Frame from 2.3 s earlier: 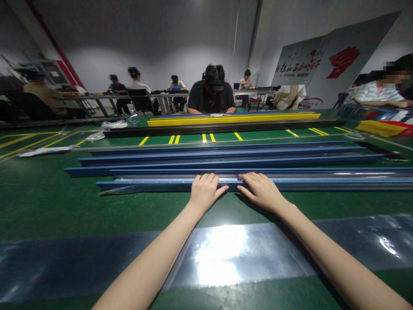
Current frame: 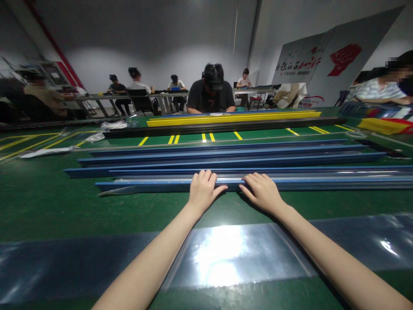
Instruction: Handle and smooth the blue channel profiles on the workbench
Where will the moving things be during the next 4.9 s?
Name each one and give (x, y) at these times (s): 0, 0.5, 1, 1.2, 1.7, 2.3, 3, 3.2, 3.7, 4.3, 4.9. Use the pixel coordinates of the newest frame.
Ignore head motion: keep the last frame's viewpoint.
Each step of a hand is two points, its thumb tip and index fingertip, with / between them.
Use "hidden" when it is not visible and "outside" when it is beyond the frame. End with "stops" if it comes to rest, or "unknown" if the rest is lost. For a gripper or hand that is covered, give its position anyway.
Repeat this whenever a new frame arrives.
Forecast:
blue channel profile with clear film: (263, 181) (262, 181) (262, 180) (262, 180) (263, 180) (262, 180) (264, 181) (264, 180) (266, 182) (275, 182) (275, 183)
left hand: (226, 187)/(215, 183) (226, 187)/(215, 183) (224, 185)/(215, 184) (223, 184)/(215, 184) (223, 184)/(215, 183) (219, 185)/(215, 184) (214, 186)/(215, 185) (214, 185)/(215, 185) (218, 186)/(220, 185) (226, 186)/(219, 184) (227, 187)/(219, 184)
right hand: (241, 186)/(244, 185) (241, 186)/(244, 185) (241, 186)/(244, 185) (240, 186)/(244, 186) (241, 185)/(245, 186) (245, 186)/(245, 186) (238, 185)/(244, 187) (237, 185)/(238, 185) (245, 183)/(247, 186) (260, 184)/(262, 187) (248, 182)/(253, 185)

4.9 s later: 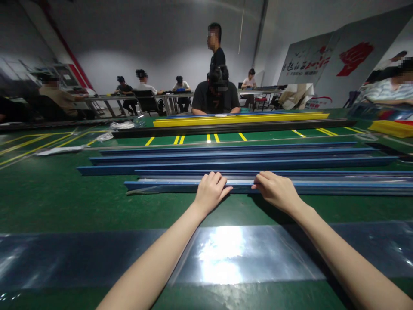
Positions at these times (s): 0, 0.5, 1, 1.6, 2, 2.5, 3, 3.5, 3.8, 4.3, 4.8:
blue channel profile with clear film: (280, 185) (281, 185) (282, 184) (285, 185) (287, 185) (288, 185) (282, 186) (279, 185) (273, 186) (270, 186) (270, 187)
left hand: (231, 188)/(223, 184) (231, 186)/(222, 186) (231, 186)/(223, 184) (221, 177)/(215, 183) (211, 172)/(208, 180) (212, 174)/(208, 183) (205, 183)/(196, 186) (202, 182)/(196, 186) (199, 179)/(195, 185) (196, 178)/(195, 185) (196, 176)/(196, 184)
right hand: (253, 184)/(258, 186) (259, 186)/(264, 187) (251, 190)/(250, 184) (250, 190)/(251, 183) (250, 190)/(251, 184) (251, 190)/(251, 183) (251, 190)/(251, 183) (250, 190)/(251, 183) (242, 189)/(243, 186) (216, 189)/(219, 187) (216, 189)/(219, 191)

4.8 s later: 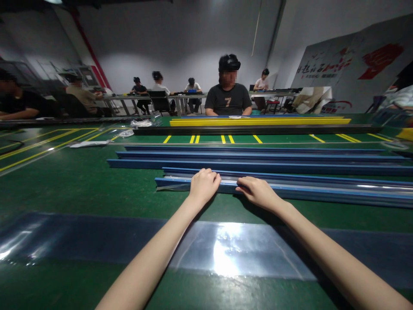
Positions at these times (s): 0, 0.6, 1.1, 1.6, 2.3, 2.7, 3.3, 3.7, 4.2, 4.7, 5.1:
blue channel profile with clear film: (294, 189) (294, 190) (289, 191) (278, 189) (272, 189) (271, 189) (268, 190) (277, 190) (289, 193) (300, 191) (296, 191)
left hand: (217, 174)/(216, 182) (198, 188)/(196, 183) (196, 191)/(195, 186) (187, 191)/(187, 186) (181, 192)/(184, 185) (180, 193)/(181, 184) (182, 193)/(177, 185) (201, 191)/(199, 187) (238, 194)/(230, 191) (260, 196)/(254, 191) (252, 194)/(247, 191)
right hand: (237, 188)/(239, 190) (237, 188)/(239, 191) (237, 191)/(240, 194) (219, 190)/(223, 190) (211, 190)/(213, 190) (208, 190)/(210, 189) (202, 190)/(202, 187) (222, 190)/(221, 186) (256, 193)/(259, 194) (281, 194)/(283, 197) (272, 192)/(274, 195)

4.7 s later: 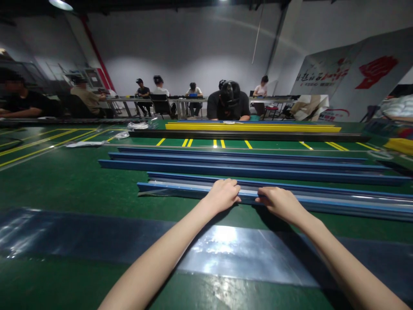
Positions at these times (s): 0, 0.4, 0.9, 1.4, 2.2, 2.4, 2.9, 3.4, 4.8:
blue channel profile with clear film: (276, 196) (273, 196) (259, 192) (249, 191) (236, 188) (232, 188) (225, 187) (212, 185) (207, 178)
left hand: (240, 200)/(235, 195) (232, 197)/(228, 194) (199, 190)/(195, 190) (212, 196)/(211, 190) (191, 187)/(192, 187) (183, 186)/(184, 188) (215, 189)/(215, 187) (195, 185)/(196, 185) (200, 168)/(200, 167)
right hand: (260, 198)/(262, 201) (251, 196)/(254, 200) (243, 194)/(244, 194) (236, 193)/(238, 193) (249, 192)/(254, 193) (251, 192)/(257, 193) (231, 190)/(236, 189) (252, 189)/(258, 189) (246, 183)/(252, 184)

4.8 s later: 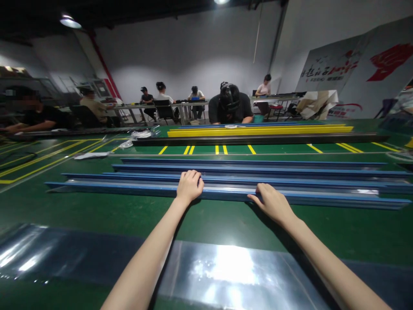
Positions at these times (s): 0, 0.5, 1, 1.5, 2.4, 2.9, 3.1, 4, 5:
blue channel profile with clear film: (208, 189) (209, 188) (205, 184) (202, 182) (207, 185) stops
left hand: (200, 179)/(201, 178) (199, 178)/(199, 177) (198, 173)/(197, 174) (198, 174)/(198, 173) (204, 163)/(202, 166) (222, 162)/(218, 156) (223, 162)/(218, 155) (225, 159)/(217, 157) (221, 169)/(209, 160)
right hand: (249, 195)/(256, 196) (249, 193)/(254, 194) (249, 187)/(251, 189) (248, 186)/(251, 188) (248, 166)/(250, 169) (234, 162)/(236, 157) (233, 163)/(236, 157) (233, 160)/(240, 159) (235, 168)/(246, 161)

